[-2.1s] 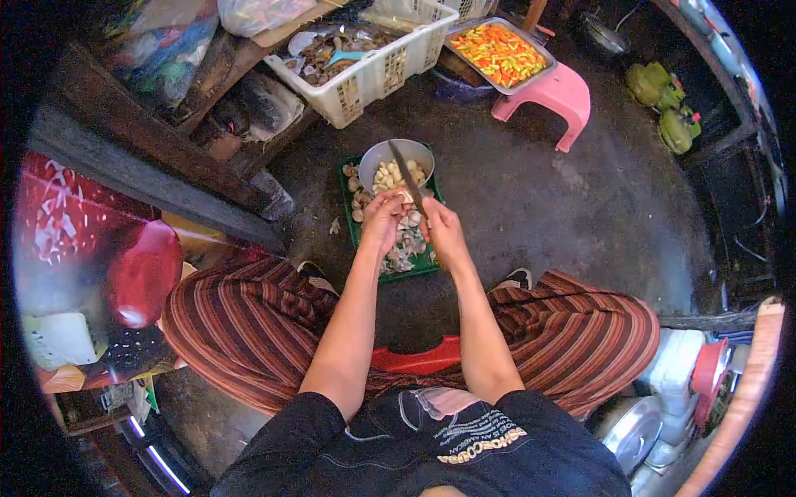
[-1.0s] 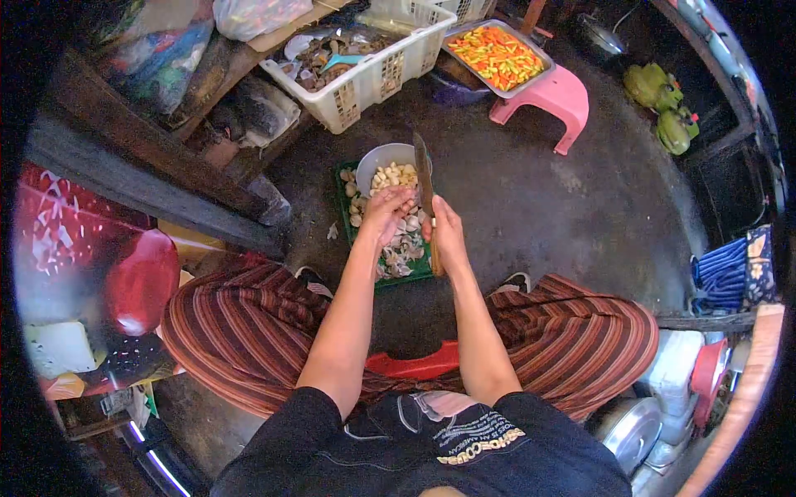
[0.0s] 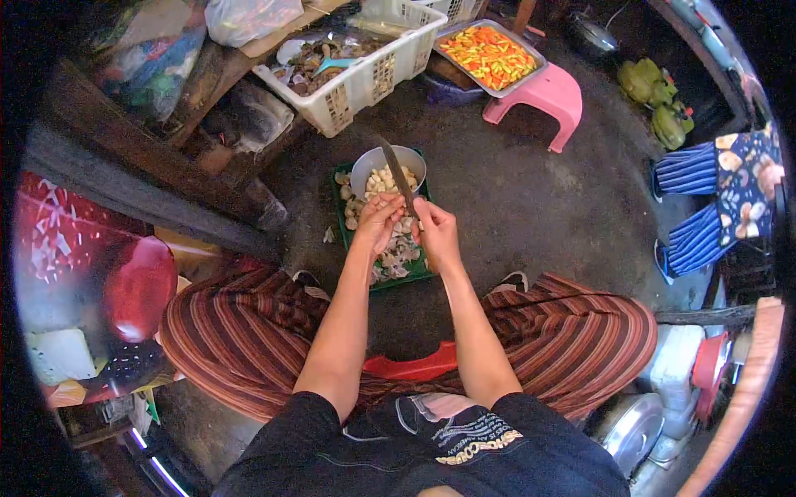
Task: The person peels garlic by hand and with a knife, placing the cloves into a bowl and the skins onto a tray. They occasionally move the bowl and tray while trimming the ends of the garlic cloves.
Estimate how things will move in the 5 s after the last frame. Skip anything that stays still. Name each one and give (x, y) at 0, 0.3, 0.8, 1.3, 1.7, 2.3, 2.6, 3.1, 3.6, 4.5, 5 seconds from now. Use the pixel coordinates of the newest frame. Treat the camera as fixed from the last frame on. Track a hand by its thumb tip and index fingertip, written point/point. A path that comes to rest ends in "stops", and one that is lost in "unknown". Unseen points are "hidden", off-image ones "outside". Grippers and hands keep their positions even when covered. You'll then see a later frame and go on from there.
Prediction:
kitchen knife with wooden handle: (405, 193) (412, 200) (429, 206) (432, 207) (409, 206) (399, 190) (403, 195) (400, 189) (404, 192) (425, 200) (425, 198)
garlic clove: (402, 205) (400, 204) (407, 200) (385, 184) hidden hidden hidden hidden hidden hidden hidden
garlic clove: hidden hidden hidden hidden (378, 196) (392, 203) (394, 195) (395, 194) (395, 195) (407, 203) (413, 201)
left hand: (399, 197)/(395, 199) (398, 197)/(398, 195) (401, 200)/(403, 195) (379, 188)/(379, 176) (374, 187)/(371, 186) (391, 197)/(392, 194) (394, 193)/(393, 193) (398, 196)/(397, 195) (400, 193)/(400, 196) (405, 198)/(407, 194) (413, 209)/(409, 192)
right hand: (419, 203)/(409, 212) (426, 201)/(412, 213) (441, 200)/(430, 219) (444, 199)/(433, 219) (415, 231)/(422, 231) (411, 208)/(406, 198) (410, 208)/(408, 197) (410, 205)/(411, 196) (412, 199)/(405, 203) (434, 194)/(425, 208) (435, 193)/(426, 207)

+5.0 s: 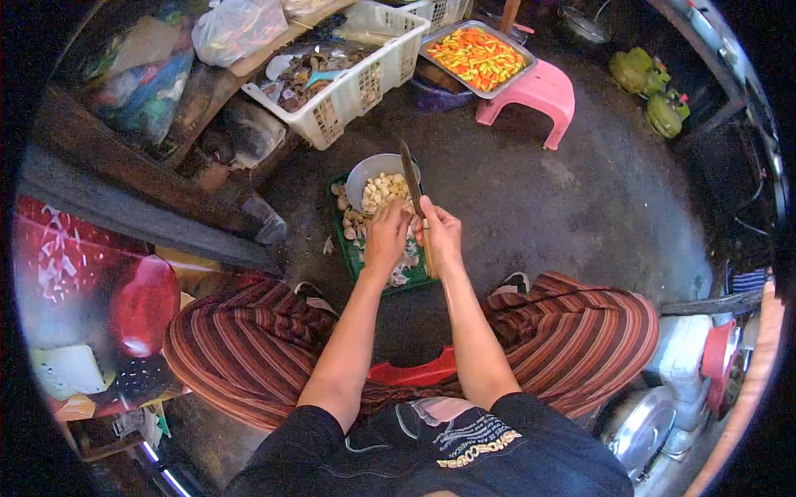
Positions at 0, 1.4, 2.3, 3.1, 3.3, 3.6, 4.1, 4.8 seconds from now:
kitchen knife with wooden handle: (417, 205) (405, 213) (404, 210) (398, 200) (396, 200) (396, 200) (410, 209) (417, 206)
garlic clove: (405, 209) (391, 210) (390, 207) (390, 203) (389, 203) (391, 207) (393, 209) (398, 203)
left hand: (406, 217)/(401, 200) (387, 205)/(386, 200) (390, 206)/(388, 204) stops
right hand: (425, 199)/(418, 214) (414, 207)/(401, 219) (413, 207)/(402, 220) (413, 208)/(408, 228) (411, 208)/(408, 231) (408, 208)/(404, 222) (418, 206)/(409, 222) (426, 201)/(415, 218)

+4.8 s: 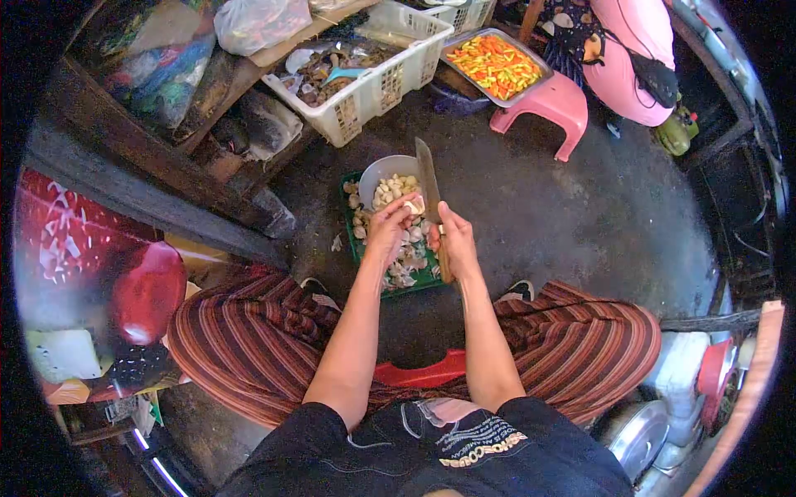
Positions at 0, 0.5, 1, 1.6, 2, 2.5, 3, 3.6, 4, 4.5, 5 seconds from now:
kitchen knife with wooden handle: (433, 209) (428, 205) (445, 206) (449, 206) (458, 201) (444, 198) (441, 189) (433, 196) (431, 192) (435, 199) (439, 201)
garlic clove: (414, 205) (415, 207) (408, 215) (435, 192) (433, 195) (425, 195) (424, 194) (419, 193) (421, 197) stops
left hand: (411, 208)/(417, 197) (401, 200)/(402, 202) (402, 207)/(405, 206) (429, 196)/(433, 193) (434, 197)/(428, 191) (427, 198)/(423, 192) (419, 192)/(421, 192) (416, 191)/(417, 191) (420, 196)/(421, 196) stops
right hand: (443, 205)/(431, 220) (439, 206)/(429, 223) (457, 199)/(446, 222) (465, 198)/(450, 218) (469, 199)/(453, 215) (455, 199)/(442, 209) (450, 198)/(445, 186) (443, 201)/(430, 207) (442, 200)/(432, 206) (447, 200)/(435, 212) (449, 200)/(436, 211)

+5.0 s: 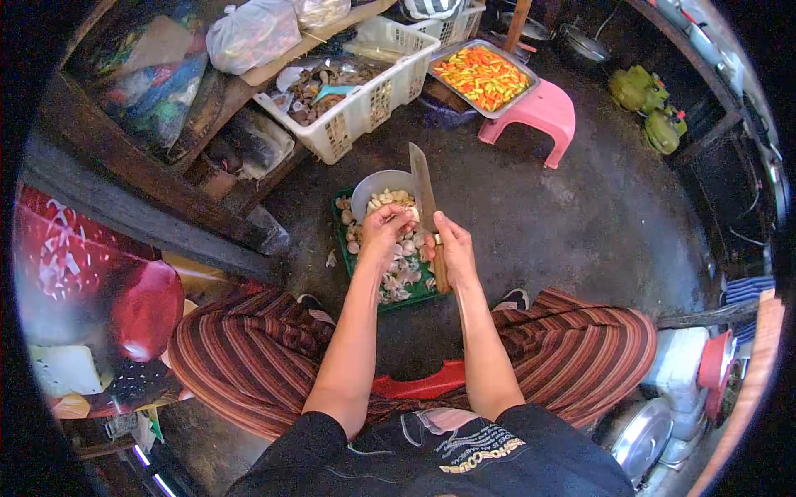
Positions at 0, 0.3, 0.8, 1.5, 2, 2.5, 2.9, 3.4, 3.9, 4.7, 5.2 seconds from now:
kitchen knife with wooden handle: (429, 215) (425, 213) (432, 213) (438, 217) (444, 232) (424, 252) (435, 245) (433, 228) (445, 226) (396, 227) (407, 223)
garlic piece with papery skin: hidden hidden hidden hidden hidden hidden (392, 253) (408, 240) (414, 240) (386, 236) (390, 240)
left hand: (410, 212)/(408, 214) (411, 211)/(410, 210) (416, 215)/(416, 210) (415, 220)/(415, 215) (386, 203)/(389, 202) (392, 251)/(390, 245) (398, 260)/(390, 251) (413, 247)/(416, 233) (406, 233)/(410, 232) (399, 239)/(399, 230) (406, 239)/(404, 236)
right hand: (440, 214)/(427, 226) (436, 214)/(425, 223) (442, 213)/(429, 225) (449, 213)/(436, 224) (452, 225)/(443, 239) (417, 273)/(425, 273) (429, 261)/(433, 264) (419, 245)/(420, 242) (427, 237)/(422, 229) (411, 242)/(415, 227) (420, 234)/(415, 241)

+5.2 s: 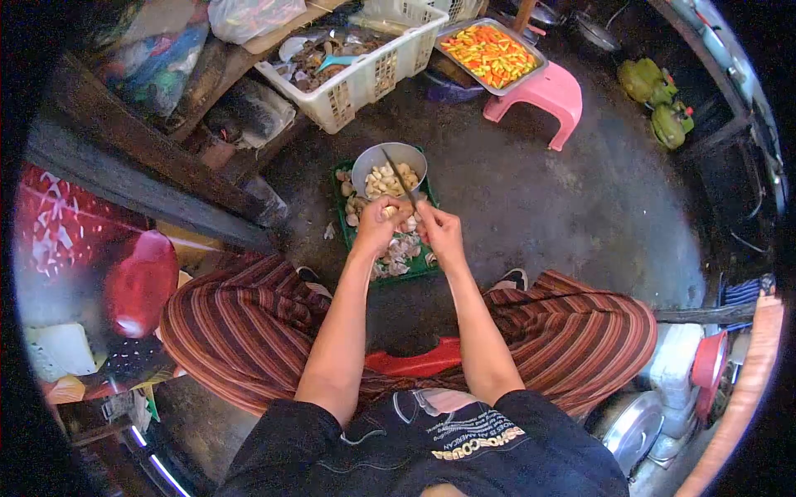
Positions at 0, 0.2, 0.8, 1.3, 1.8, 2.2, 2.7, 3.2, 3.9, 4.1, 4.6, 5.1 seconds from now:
kitchen knife with wooden handle: (409, 194) (419, 201) (416, 201) (407, 203) (401, 204) (410, 206) (394, 200) (405, 200) (419, 210) (407, 200) (400, 198) (400, 195)
left hand: (407, 210)/(405, 207) (411, 212)/(412, 205) (411, 220)/(411, 203) (381, 200)/(380, 193) (386, 207)/(386, 201) (390, 208)/(392, 203) (393, 206)/(389, 201) (392, 201)/(393, 195) (392, 207)/(394, 202) (391, 206)/(392, 201) (391, 203)/(391, 198) (397, 204)/(391, 199)
right hand: (422, 206)/(416, 213) (428, 202)/(419, 215) (426, 203)/(418, 220) (422, 216)/(424, 228) (414, 211)/(402, 213) (422, 208)/(415, 230) (407, 217)/(407, 203) (419, 207)/(407, 212) (429, 201)/(417, 216) (422, 205)/(411, 202) (413, 210)/(404, 205) (413, 206)/(406, 219)

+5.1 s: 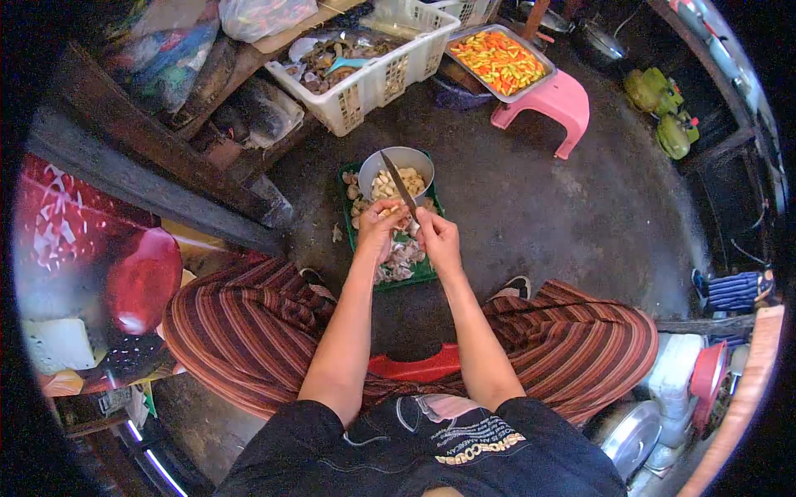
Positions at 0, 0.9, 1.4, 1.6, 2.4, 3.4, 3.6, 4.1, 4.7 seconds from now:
kitchen knife with wooden handle: (408, 200) (411, 200) (434, 209) (425, 208) (421, 208) (422, 240) (424, 242) (422, 234) (419, 234)
garlic piece with papery skin: (398, 210) (402, 207) (410, 207) (408, 206) (405, 208) (378, 198) (382, 190) (388, 175) (381, 187)
left hand: (405, 209)/(399, 205) (403, 207)/(404, 203) (403, 210)/(404, 202) (401, 208)/(401, 200) (396, 207)/(400, 200) (373, 191)/(376, 186) (377, 184)/(381, 178) (387, 175)/(388, 167) (385, 180)/(386, 177)
right hand: (420, 212)/(413, 224) (426, 212)/(419, 226) (445, 204)/(435, 224) (437, 206)/(426, 221) (433, 211)/(422, 225) (432, 256)/(433, 248) (426, 258)/(432, 253) (427, 250)/(428, 255) (420, 252)/(421, 253)

